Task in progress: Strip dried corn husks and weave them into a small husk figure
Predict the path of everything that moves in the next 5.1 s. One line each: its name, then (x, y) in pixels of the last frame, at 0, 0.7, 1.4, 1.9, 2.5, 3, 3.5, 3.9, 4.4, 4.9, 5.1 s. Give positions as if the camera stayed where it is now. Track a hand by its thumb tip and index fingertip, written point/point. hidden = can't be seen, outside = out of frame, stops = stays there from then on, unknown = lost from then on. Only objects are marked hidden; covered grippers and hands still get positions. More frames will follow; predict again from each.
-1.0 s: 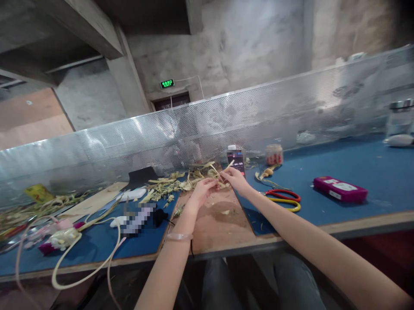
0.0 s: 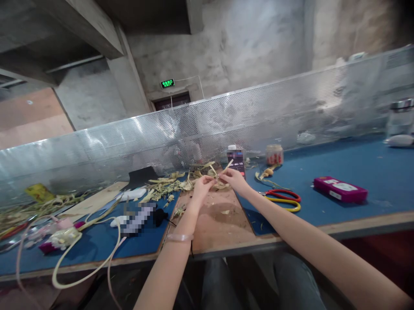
right hand: (219, 175)/(220, 177) (217, 181)/(217, 176) (219, 184)/(216, 177) (217, 181)/(217, 178) (219, 175)/(220, 177) (219, 176)/(220, 178) (217, 177)/(214, 177) (219, 176)/(218, 177) (219, 176)/(220, 166) (219, 172)/(214, 174) (219, 173)/(215, 173)

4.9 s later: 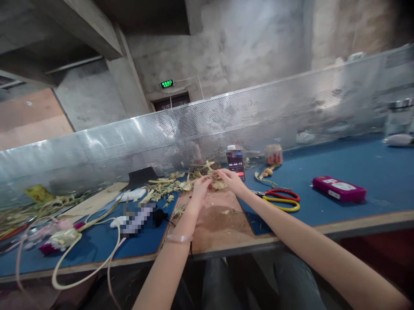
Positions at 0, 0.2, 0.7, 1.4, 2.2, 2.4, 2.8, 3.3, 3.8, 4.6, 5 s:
left hand: (214, 179)/(213, 178) (216, 180)/(215, 179) (216, 179)/(215, 179) (210, 176)/(211, 174) (218, 183)/(213, 178) (219, 182)/(215, 181) (217, 186)/(219, 184) (210, 175)/(220, 184) (217, 179)/(224, 185) (222, 188)/(224, 185) (222, 189)/(222, 185)
right hand: (219, 172)/(213, 174) (218, 173)/(214, 173) (221, 169)/(218, 167) (221, 169)/(216, 170) (217, 179)/(217, 181) (219, 180)/(218, 182) (220, 179)/(219, 181) (220, 177)/(219, 179) (219, 183)/(219, 181) stops

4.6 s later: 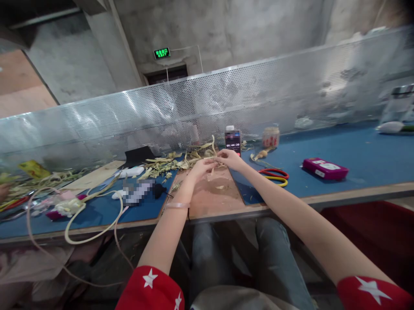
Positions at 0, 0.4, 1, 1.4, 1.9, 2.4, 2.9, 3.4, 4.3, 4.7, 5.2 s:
left hand: (217, 165)/(219, 163) (217, 166)/(217, 164) (207, 156)/(211, 161) (213, 167)/(214, 165) stops

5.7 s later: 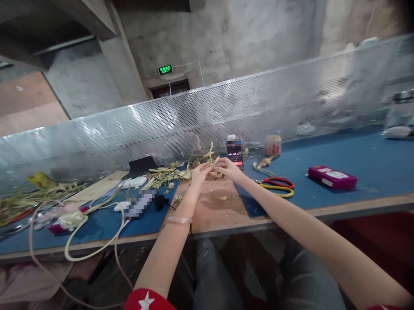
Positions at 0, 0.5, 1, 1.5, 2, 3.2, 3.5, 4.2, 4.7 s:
left hand: (213, 167)/(211, 163) (218, 171)/(217, 167) (218, 172)/(217, 167) (211, 168)/(210, 166) (216, 172)/(216, 168) (218, 171)/(219, 171) (217, 171)/(217, 172) (219, 176)/(220, 176) (219, 174)/(221, 173)
right hand: (216, 166)/(216, 162) (219, 163)/(219, 165) (220, 162)/(219, 164) (220, 164)/(217, 164) (218, 166)/(216, 168) (218, 166)/(210, 163) (215, 169)/(207, 164) (214, 168)/(208, 161) (220, 163)/(216, 157)

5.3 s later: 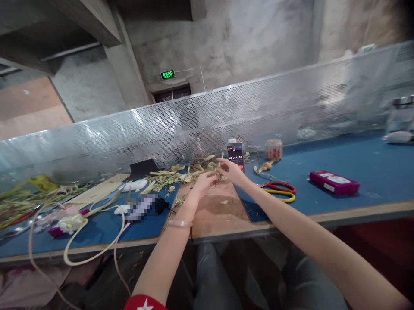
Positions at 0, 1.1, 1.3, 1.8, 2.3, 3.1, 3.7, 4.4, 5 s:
left hand: (221, 177)/(221, 175) (222, 175)/(221, 173) (222, 175)/(221, 174) (222, 175)/(222, 175) (222, 176)/(222, 176) (216, 173)/(216, 173) (220, 175)/(220, 173) (221, 177)/(221, 173) (216, 170)/(214, 171)
right hand: (219, 169)/(216, 160) (220, 168)/(217, 162) (221, 168)/(220, 154) (221, 168)/(212, 161) (224, 167)/(214, 159) (225, 163)/(224, 162) (221, 172)/(223, 172) (221, 173)/(223, 175) (219, 169)/(216, 170)

